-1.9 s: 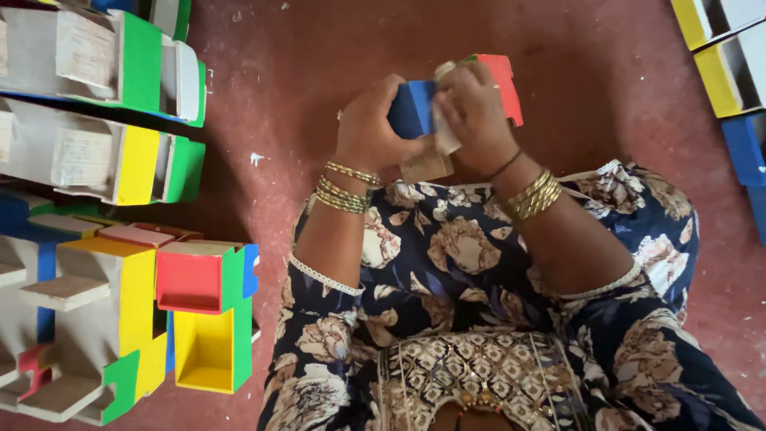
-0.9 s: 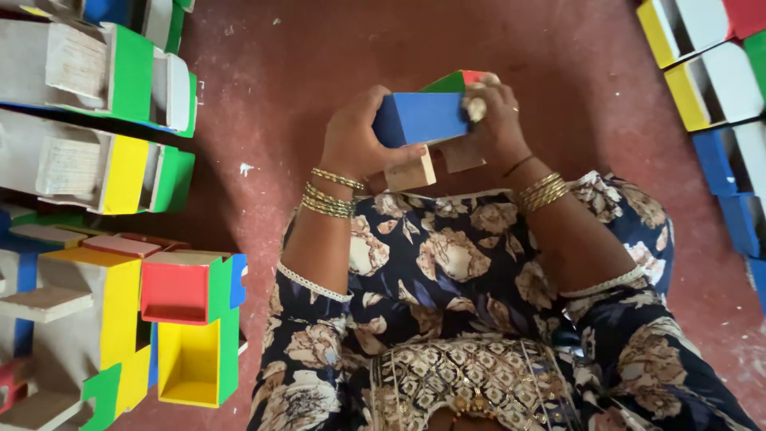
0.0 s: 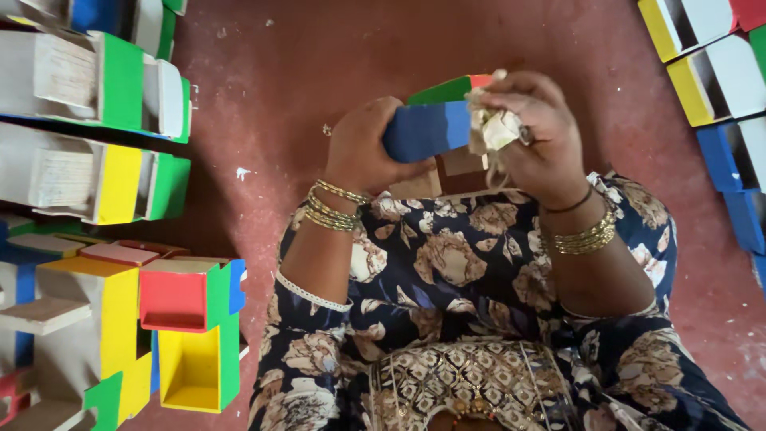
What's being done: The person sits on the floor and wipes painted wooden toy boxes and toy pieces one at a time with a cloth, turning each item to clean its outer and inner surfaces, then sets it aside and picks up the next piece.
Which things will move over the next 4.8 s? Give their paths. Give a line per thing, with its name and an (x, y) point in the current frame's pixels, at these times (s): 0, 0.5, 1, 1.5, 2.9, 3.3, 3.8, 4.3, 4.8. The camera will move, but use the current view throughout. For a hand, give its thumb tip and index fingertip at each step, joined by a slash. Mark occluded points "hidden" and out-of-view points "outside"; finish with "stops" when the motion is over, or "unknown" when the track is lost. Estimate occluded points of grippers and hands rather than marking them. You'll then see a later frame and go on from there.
crumpled beige cloth: (497, 128) (498, 117) (455, 128) (481, 94) (499, 92) (476, 82) (466, 93) (481, 86) (511, 117)
left hand: (431, 164)/(406, 118) (426, 161)/(398, 116) (427, 161)/(398, 115) (421, 160)/(396, 115) (420, 162)/(397, 115) (423, 157)/(396, 112) (423, 156)/(397, 114) (424, 155)/(398, 106) (426, 147)/(394, 104)
right hand: (495, 134)/(477, 101) (484, 116)/(492, 103) (448, 138)/(447, 119) (491, 96)/(488, 77) (497, 90)/(496, 77) (485, 99)/(477, 75) (486, 107)/(474, 81) (497, 105)/(490, 77) (504, 115)/(508, 100)

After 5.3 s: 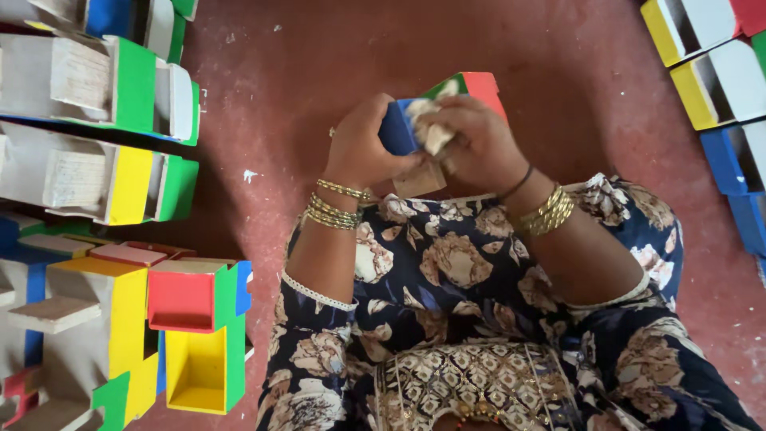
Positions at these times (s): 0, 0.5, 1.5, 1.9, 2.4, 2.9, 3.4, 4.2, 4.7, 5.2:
blue, red and green wooden toy truck: (443, 125) (439, 125) (435, 129) (412, 120) (419, 107) (449, 104) (429, 95) (412, 87) (413, 106) (417, 104)
crumpled beige cloth: (432, 123) (499, 98) (495, 95) (466, 96) (424, 176) (415, 90) (430, 168) (445, 158) (456, 107) (482, 108)
left hand: (427, 153)/(396, 113) (427, 151)/(395, 111) (422, 149)/(390, 111) (399, 107)/(371, 97) (378, 89)/(355, 91) (392, 91)/(392, 79) (371, 70)/(378, 72) (343, 66)/(350, 71) (358, 77)/(348, 78) (364, 77)/(354, 78)
right hand: (437, 150)/(427, 122) (496, 111)/(492, 86) (492, 99)/(490, 93) (462, 124)/(472, 95) (426, 188)/(418, 177) (417, 146)/(401, 97) (449, 184)/(424, 155) (444, 170)/(443, 152) (439, 131)/(432, 114) (459, 120)/(466, 110)

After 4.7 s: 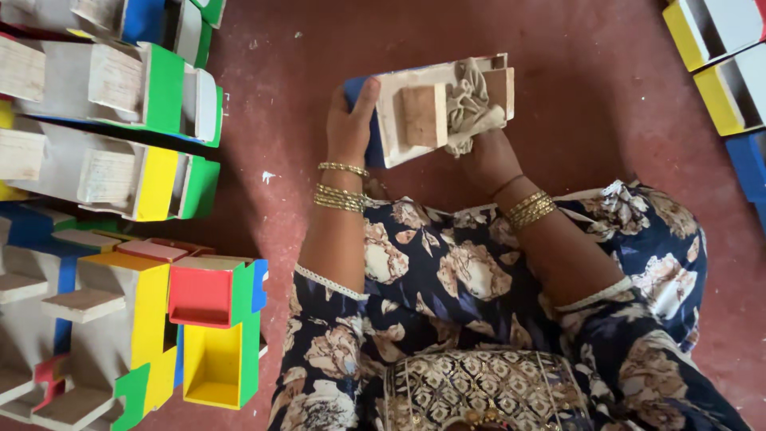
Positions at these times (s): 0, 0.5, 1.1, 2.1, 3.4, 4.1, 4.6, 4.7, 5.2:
crumpled beige cloth: (472, 111) (498, 113) (462, 152) (480, 155) (430, 171) (451, 77) (462, 138) (457, 74) (479, 149)
left hand: (375, 82)/(365, 83) (381, 82)/(371, 83) (376, 86)/(362, 77) (379, 99)/(346, 77) (389, 98)/(346, 71) (393, 99)/(352, 71) (393, 95)/(353, 73) (401, 102)/(361, 78) (394, 100)/(364, 84)
right hand: (454, 135)/(448, 118) (475, 124)/(482, 115) (463, 172)/(461, 175) (501, 148)/(498, 145) (446, 155)/(437, 119) (429, 121)/(433, 85) (454, 126)/(450, 112) (453, 103)/(454, 74) (478, 162)/(477, 148)

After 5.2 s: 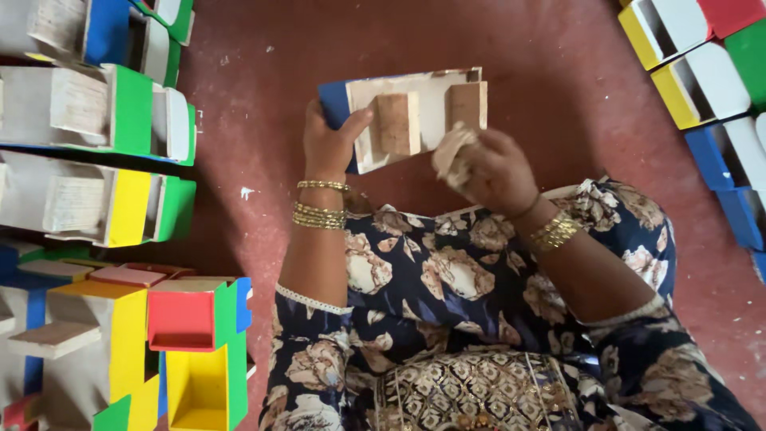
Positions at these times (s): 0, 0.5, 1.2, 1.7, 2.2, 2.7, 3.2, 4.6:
blue, red and green wooden toy truck: (407, 117) (392, 123) (381, 119) (393, 128) (399, 133) (390, 127) (400, 126) (408, 124)
crumpled beige cloth: (455, 154) (432, 185) (452, 170) (453, 141) (471, 122) (461, 99) (491, 91) (555, 81)
left hand: (368, 111)/(338, 96) (342, 109)/(326, 100) (317, 105)/(311, 95) (342, 123)/(316, 89) (355, 131)/(329, 93) (342, 118)/(315, 89) (355, 119)/(325, 90) (362, 116)/(333, 102)
right hand: (454, 167)/(453, 154) (444, 169)/(433, 149) (465, 172)/(460, 168) (467, 139)/(458, 121) (476, 137)/(468, 116) (448, 130)/(441, 106) (480, 107)/(485, 92) (574, 85)/(589, 62)

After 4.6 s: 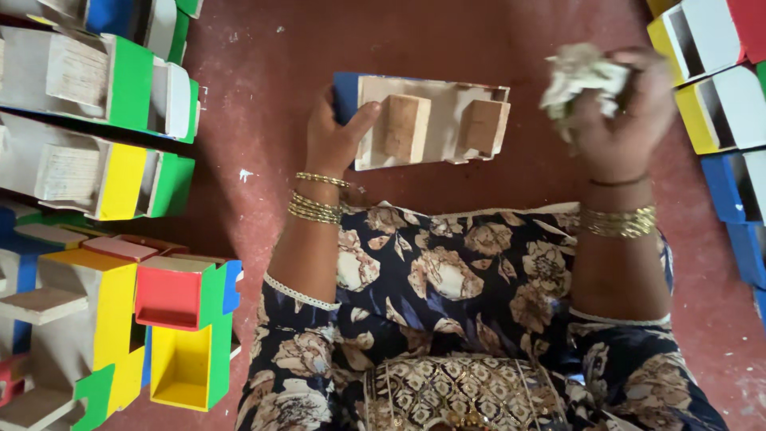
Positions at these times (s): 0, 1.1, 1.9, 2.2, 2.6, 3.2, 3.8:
blue, red and green wooden toy truck: (421, 119) (409, 113) (414, 114) (416, 114) (403, 101) (408, 106) (418, 117)
crumpled beige cloth: (579, 87) (491, 110) (489, 175) (487, 177) (512, 155) (457, 158) (445, 171)
left hand: (374, 107)/(346, 89) (352, 93)/(339, 87) (355, 89)/(343, 89) (355, 90)/(345, 89) (340, 80)/(338, 82) (344, 85)/(342, 85) (364, 95)/(344, 88)
right hand: (598, 93)/(618, 71) (493, 112)/(487, 85) (487, 168)/(491, 156) (481, 159)/(494, 155) (512, 152)/(511, 136) (467, 159)/(464, 144) (459, 169)/(456, 148)

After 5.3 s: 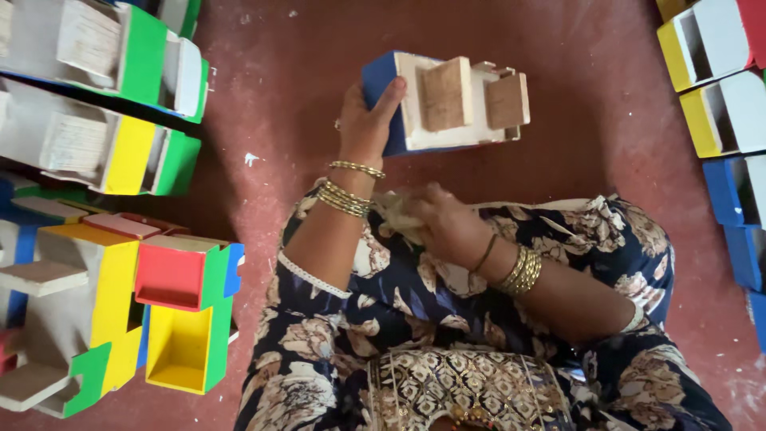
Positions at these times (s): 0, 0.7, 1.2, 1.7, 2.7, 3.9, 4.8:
blue, red and green wooden toy truck: (445, 103) (467, 108) (464, 125) (447, 134) (431, 151) (445, 122) (447, 135)
crumpled beige cloth: (401, 212) (421, 81) (510, 134) (495, 119) (506, 139) (503, 118) (516, 100)
left hand: (401, 83)/(384, 85) (408, 79)/(405, 83) (428, 80)/(421, 79) (410, 76)/(405, 79) (392, 96)/(388, 115) (393, 87)/(387, 108) (411, 101)/(397, 124)
right hand: (416, 225)/(404, 208) (424, 133)/(423, 83) (501, 146)/(501, 129) (503, 152)/(491, 141) (505, 154)/(500, 141) (510, 111)/(510, 104) (532, 105)/(540, 69)

